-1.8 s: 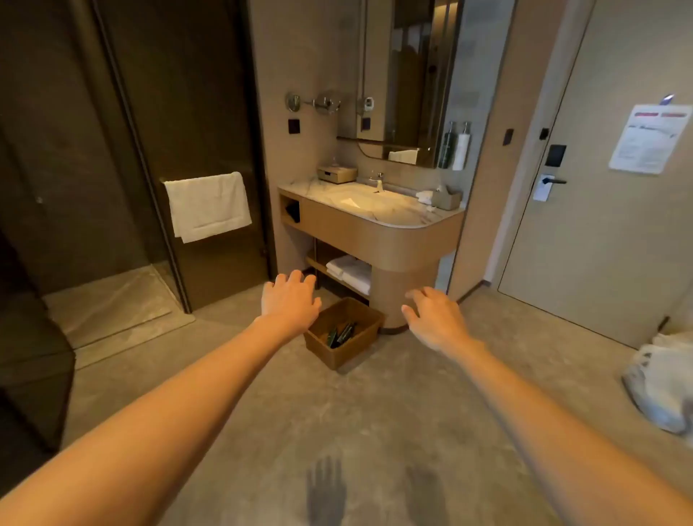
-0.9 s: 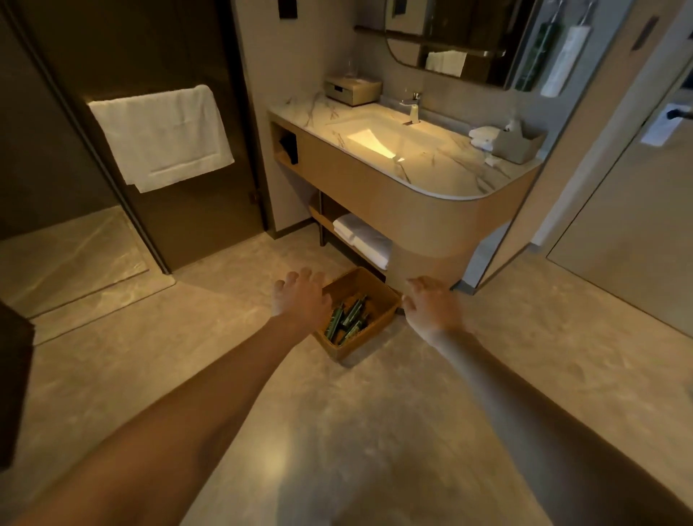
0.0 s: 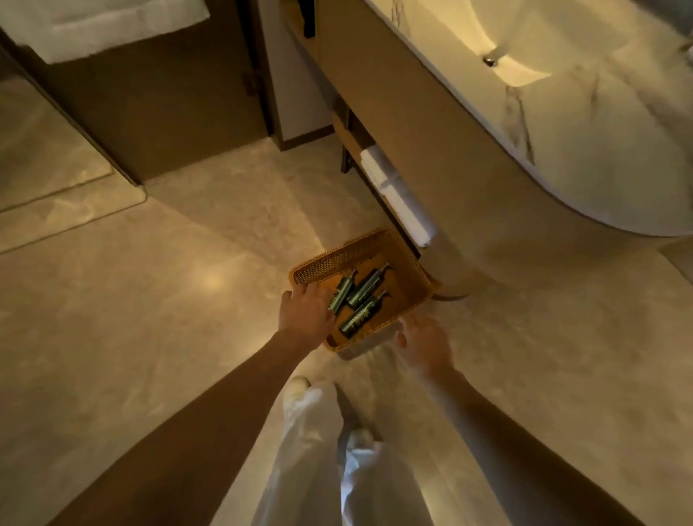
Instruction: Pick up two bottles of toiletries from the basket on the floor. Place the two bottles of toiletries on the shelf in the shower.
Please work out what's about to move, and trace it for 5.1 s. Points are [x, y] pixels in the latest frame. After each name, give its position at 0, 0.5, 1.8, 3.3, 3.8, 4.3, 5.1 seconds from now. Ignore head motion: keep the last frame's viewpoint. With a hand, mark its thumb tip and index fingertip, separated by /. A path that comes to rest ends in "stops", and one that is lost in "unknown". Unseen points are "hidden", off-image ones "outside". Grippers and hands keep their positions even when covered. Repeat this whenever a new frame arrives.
dark green pump bottle: [342, 292] [342, 292] [340, 281] [162, 104] outside outside outside
dark green pump bottle: [367, 286] [367, 286] [366, 284] [261, 89] outside outside outside
left hand: [332, 309]/[327, 292] [326, 280]/[323, 268] [343, 292]/[334, 277] [191, 113]/[131, 77] outside outside outside
right hand: [399, 329]/[400, 316] [365, 294]/[368, 287] [355, 281]/[377, 275] [233, 108]/[263, 65] outside outside outside

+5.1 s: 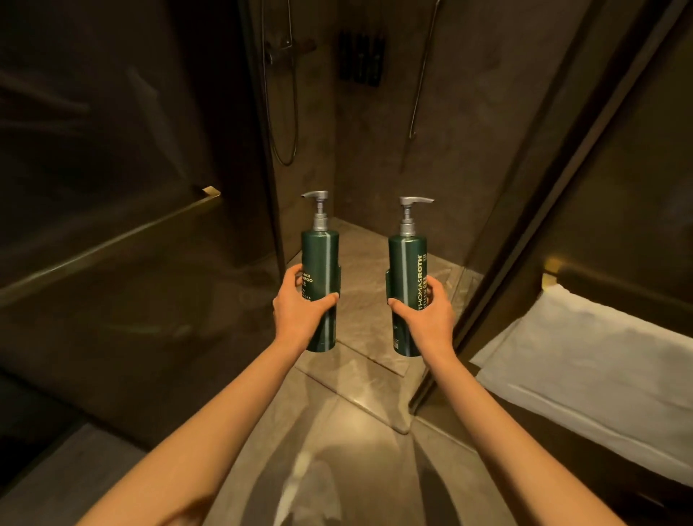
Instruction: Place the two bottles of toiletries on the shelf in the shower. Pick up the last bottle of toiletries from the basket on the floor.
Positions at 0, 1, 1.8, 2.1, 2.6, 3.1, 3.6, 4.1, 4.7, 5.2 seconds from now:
dark green pump bottle: [321, 281] [331, 111] [293, 49] [278, 28] outside outside outside stops
dark green pump bottle: [408, 286] [385, 118] [331, 48] [309, 31] outside outside outside stops
left hand: [339, 295]/[308, 263] [342, 117]/[320, 104] [305, 55]/[279, 40] [290, 36]/[266, 17] outside outside outside outside outside [301, 90]/[289, 91]
right hand: [389, 300]/[418, 275] [374, 127]/[390, 115] [325, 56]/[333, 43] [306, 41]/[308, 26] outside outside outside outside outside [294, 72]/[285, 75]

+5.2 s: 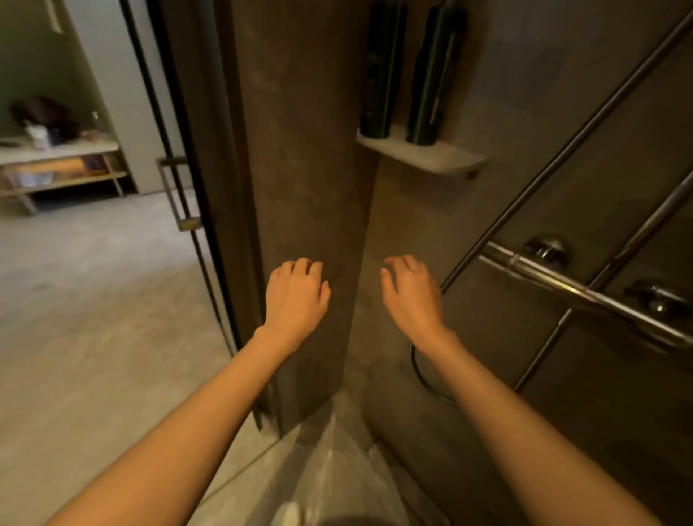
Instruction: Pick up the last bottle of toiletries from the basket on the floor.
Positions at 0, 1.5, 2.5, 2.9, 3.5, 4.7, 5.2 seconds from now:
left hand: [326, 281]/[319, 263] [7, 387]/[0, 383] outside outside outside outside outside
right hand: [386, 270]/[388, 263] [86, 346]/[91, 344] outside outside outside outside outside

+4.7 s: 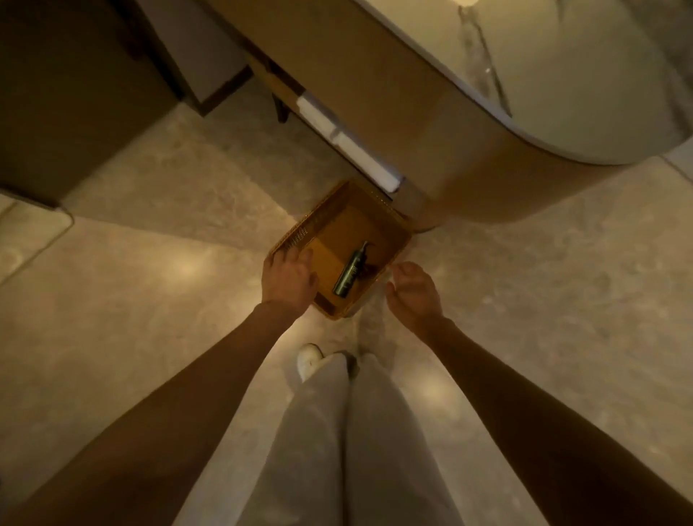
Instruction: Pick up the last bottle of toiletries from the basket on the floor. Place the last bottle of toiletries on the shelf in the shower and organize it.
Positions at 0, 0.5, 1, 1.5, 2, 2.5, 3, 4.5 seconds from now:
dark green pump bottle: [351, 271] [351, 271] [347, 274] [341, 266] [305, 214] [160, 154] outside hidden
left hand: [312, 273]/[306, 255] [310, 275]/[306, 260] [320, 273]/[316, 264] [320, 268]/[314, 257] [291, 244]/[299, 246] [175, 251]/[203, 250] outside outside
right hand: [389, 281]/[391, 266] [344, 274]/[345, 262] [338, 272]/[352, 253] [330, 263]/[346, 256] [290, 222]/[304, 199] [130, 187]/[139, 94] outside unknown

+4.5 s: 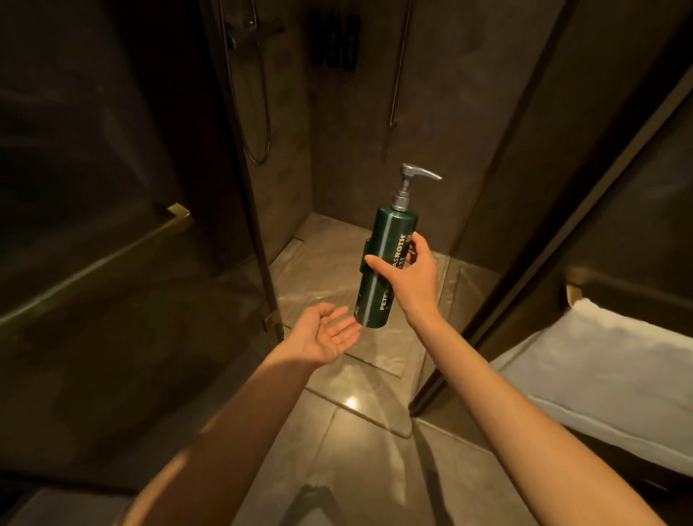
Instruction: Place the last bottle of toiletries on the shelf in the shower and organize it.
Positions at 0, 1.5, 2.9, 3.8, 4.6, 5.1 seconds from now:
dark green pump bottle: [386, 259] [349, 51] outside outside stops
left hand: [336, 312]/[351, 312] [329, 85]/[333, 91] outside outside outside outside
right hand: [368, 258]/[397, 233] [340, 46]/[351, 35] outside outside outside outside

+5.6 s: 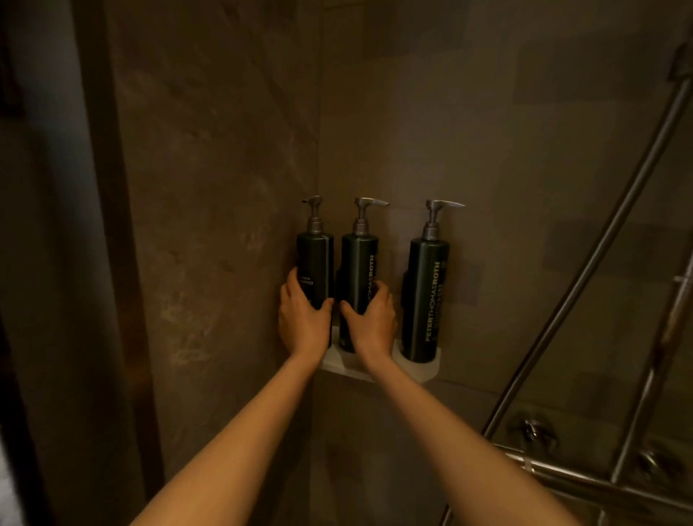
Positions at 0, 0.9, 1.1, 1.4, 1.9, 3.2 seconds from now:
left hand: [330, 297]/[295, 266] [330, 301]/[297, 270] [331, 301]/[298, 269] [329, 305]/[302, 272] [376, 310]/[342, 272] [376, 309]/[345, 274]
right hand: [342, 300]/[374, 279] [349, 309]/[384, 287] [349, 310]/[384, 287] [355, 314]/[389, 289] [403, 313]/[447, 286] [402, 315]/[440, 293]

